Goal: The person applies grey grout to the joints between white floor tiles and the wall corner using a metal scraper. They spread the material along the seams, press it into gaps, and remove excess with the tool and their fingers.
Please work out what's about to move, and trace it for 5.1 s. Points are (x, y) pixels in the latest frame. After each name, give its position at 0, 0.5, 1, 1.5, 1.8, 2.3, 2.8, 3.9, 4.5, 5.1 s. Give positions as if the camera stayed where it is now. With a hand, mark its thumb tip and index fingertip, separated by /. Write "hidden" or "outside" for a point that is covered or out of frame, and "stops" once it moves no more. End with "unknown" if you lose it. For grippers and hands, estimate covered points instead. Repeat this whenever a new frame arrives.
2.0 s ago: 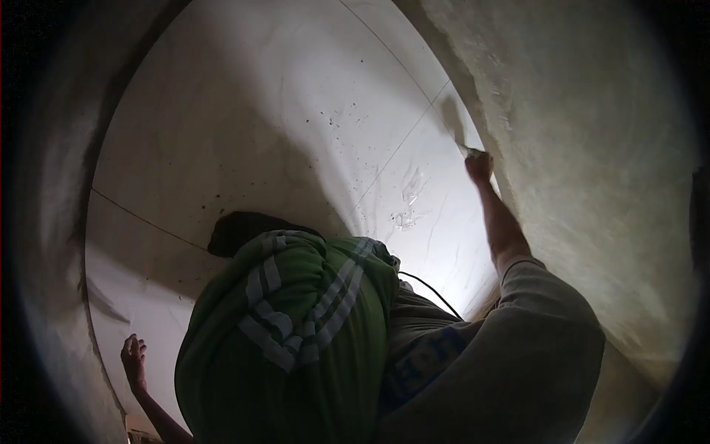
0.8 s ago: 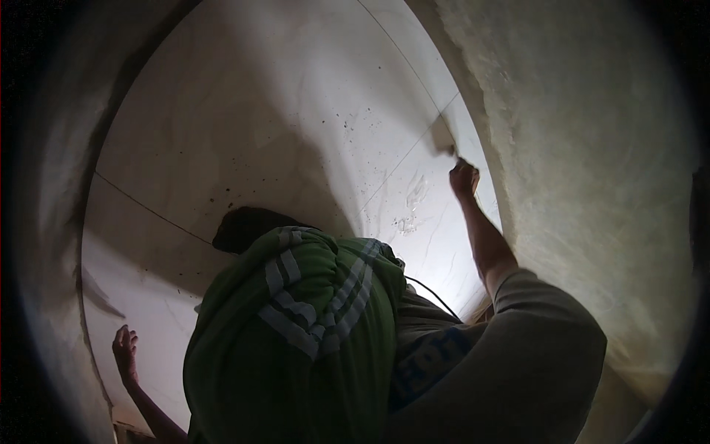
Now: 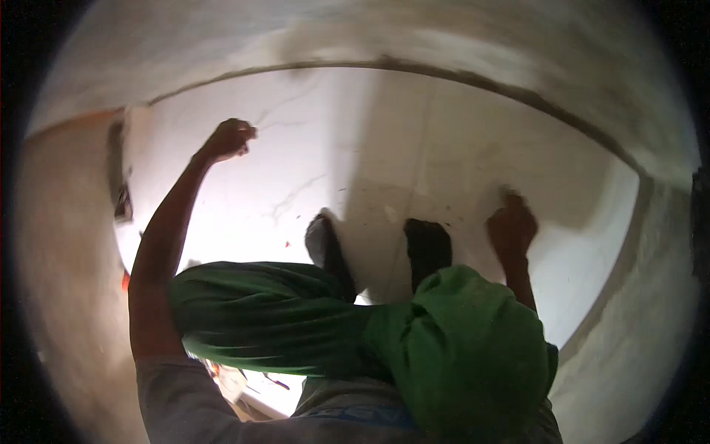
metal scraper: (509, 196) (333, 220) (347, 118) (257, 149) (232, 135) (222, 142) (194, 102) (184, 137) (209, 108) (217, 96)
left hand: (249, 137)/(252, 138) (293, 248)/(288, 231) (227, 270)/(235, 265) (221, 220)/(226, 212) (223, 179)/(221, 161) (216, 143)/(227, 142) (193, 101)/(194, 102) (176, 144)/(196, 136) (180, 171)/(187, 173) (153, 167)/(155, 155)
right hand: (503, 209)/(508, 194) (334, 223)/(339, 215) (342, 113)/(351, 113) (253, 147)/(257, 144) (227, 131)/(237, 130) (233, 147)/(236, 133) (446, 265)/(456, 259) (186, 154)/(183, 134) (214, 112)/(215, 108) (228, 99)/(225, 94)

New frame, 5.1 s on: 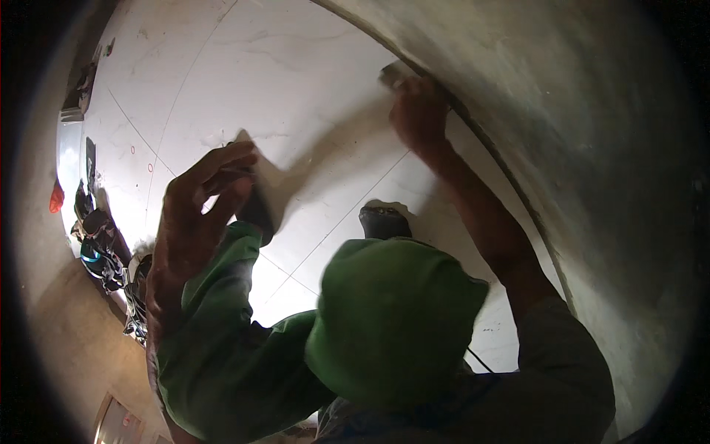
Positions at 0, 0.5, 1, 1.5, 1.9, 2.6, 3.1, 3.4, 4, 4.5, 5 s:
metal scraper: (394, 77) (387, 56) (429, 101) (387, 107) (306, 62) (330, 10) (296, 16) (299, 7) outside (243, 35) (261, 24)
left hand: (259, 179)/(264, 141) (355, 161)/(373, 143) (345, 131)/(359, 124) (248, 64)/(252, 53) (167, 147)/(161, 151) (169, 151)/(164, 157) stops
right hand: (411, 102)/(410, 90) (394, 75)/(396, 66) (439, 123)/(438, 113) (404, 123)/(394, 104) (328, 75)/(324, 58) (331, 26)/(333, 22) (310, 21)/(310, 16) (310, 16)/(309, 12) (299, 1)/outside (259, 28)/(249, 27) (280, 23)/(263, 21)

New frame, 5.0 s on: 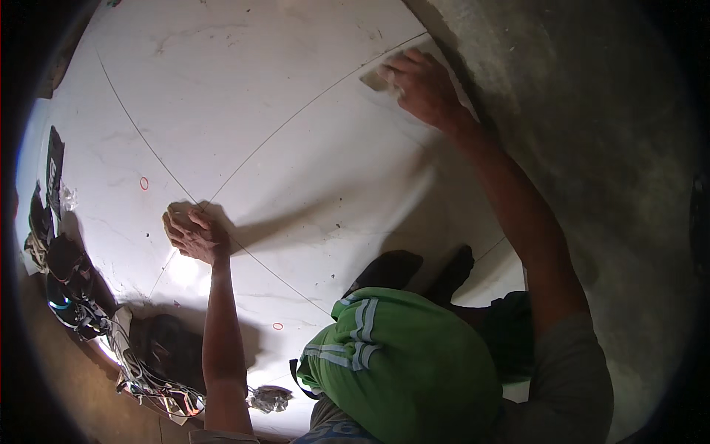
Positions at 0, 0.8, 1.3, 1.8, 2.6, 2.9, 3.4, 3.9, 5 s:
metal scraper: (378, 78) (356, 20) (362, 24) (383, 31) (470, 90) (453, 83) (452, 64) (451, 50) (448, 73)
right hand: (406, 92)/(385, 76) (352, 14)/outside (368, 29)/(373, 29) (397, 37)/(391, 33) (460, 111)/(464, 103) (456, 109)/(462, 100) (447, 93)/(454, 86) (442, 77)/(448, 71) (435, 108)/(438, 104)

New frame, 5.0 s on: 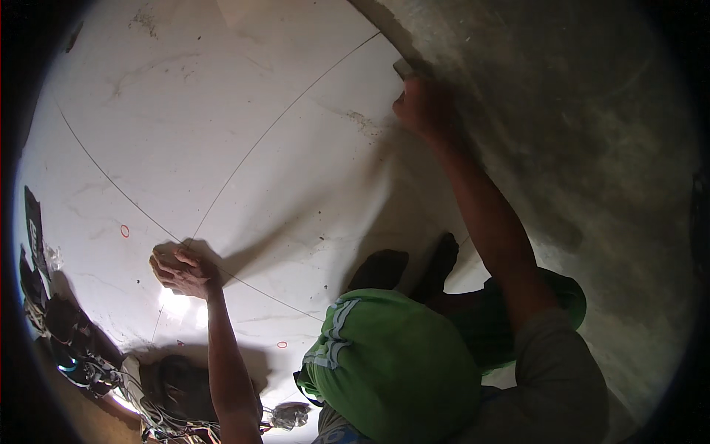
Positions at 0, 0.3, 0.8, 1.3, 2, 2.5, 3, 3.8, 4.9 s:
metal scraper: (404, 70) (423, 88) (425, 91) (417, 71) (382, 166) (466, 160) (423, 106) (371, 112) outside
left hand: (175, 248)/(153, 254) (176, 248)/(152, 254) (176, 248)/(152, 255) (174, 247)/(152, 254) (174, 245)/(152, 252) (168, 237)/(147, 246) (188, 229)/(171, 217) (409, 156)/(344, 143) outside
right hand: (395, 107)/(398, 102) (422, 113)/(429, 107) (428, 111)/(432, 101) (416, 93)/(419, 83) (396, 190)/(391, 176) (465, 172)/(466, 170) (428, 129)/(427, 119) (381, 129)/(375, 120) (439, 179)/(433, 178)

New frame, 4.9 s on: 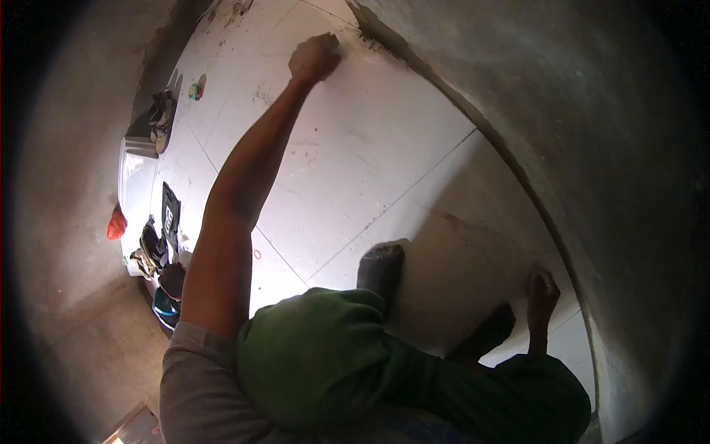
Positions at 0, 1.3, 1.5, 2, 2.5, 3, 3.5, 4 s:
metal scraper: (333, 47) (365, 72) (367, 51) (369, 56) (376, 46) (383, 70) (395, 65) (401, 76)
left hand: (321, 56)/(324, 47) (362, 75)/(360, 65) (359, 49)/(356, 53) (365, 44)/(360, 53) (367, 42)/(363, 52) (379, 56)/(377, 65) (394, 60)/(392, 67) (404, 75)/(400, 80)
right hand: (532, 272)/(529, 270) (537, 275)/(537, 284) (537, 274)/(537, 282) (540, 276)/(538, 283) (536, 274)/(535, 281) (534, 269)/(532, 277) stops

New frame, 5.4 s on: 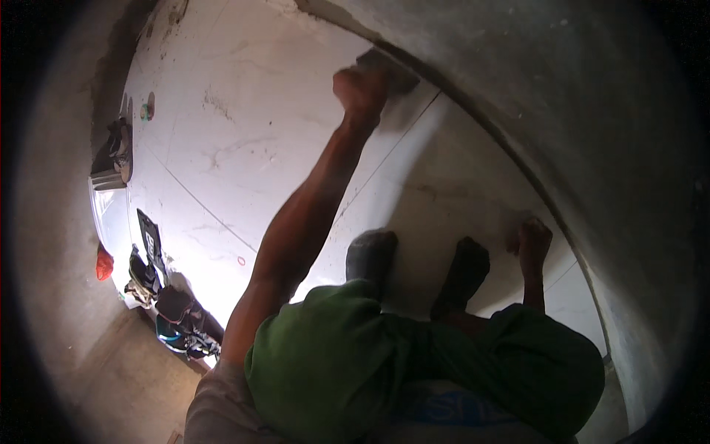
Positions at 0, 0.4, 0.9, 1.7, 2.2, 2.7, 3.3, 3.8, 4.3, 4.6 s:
metal scraper: (390, 71) (394, 67) (405, 85) (407, 99) (388, 73) (339, 53) (324, 40) (313, 26) (305, 31) (296, 33)
left hand: (382, 73)/(371, 80) (390, 67)/(382, 78) (404, 82)/(390, 92) (399, 92)/(391, 102) (381, 77)/(375, 83) (337, 44)/(336, 52) (318, 24)/(317, 30) (302, 25)/(296, 34) (297, 22)/(291, 33) (289, 24)/(286, 33)

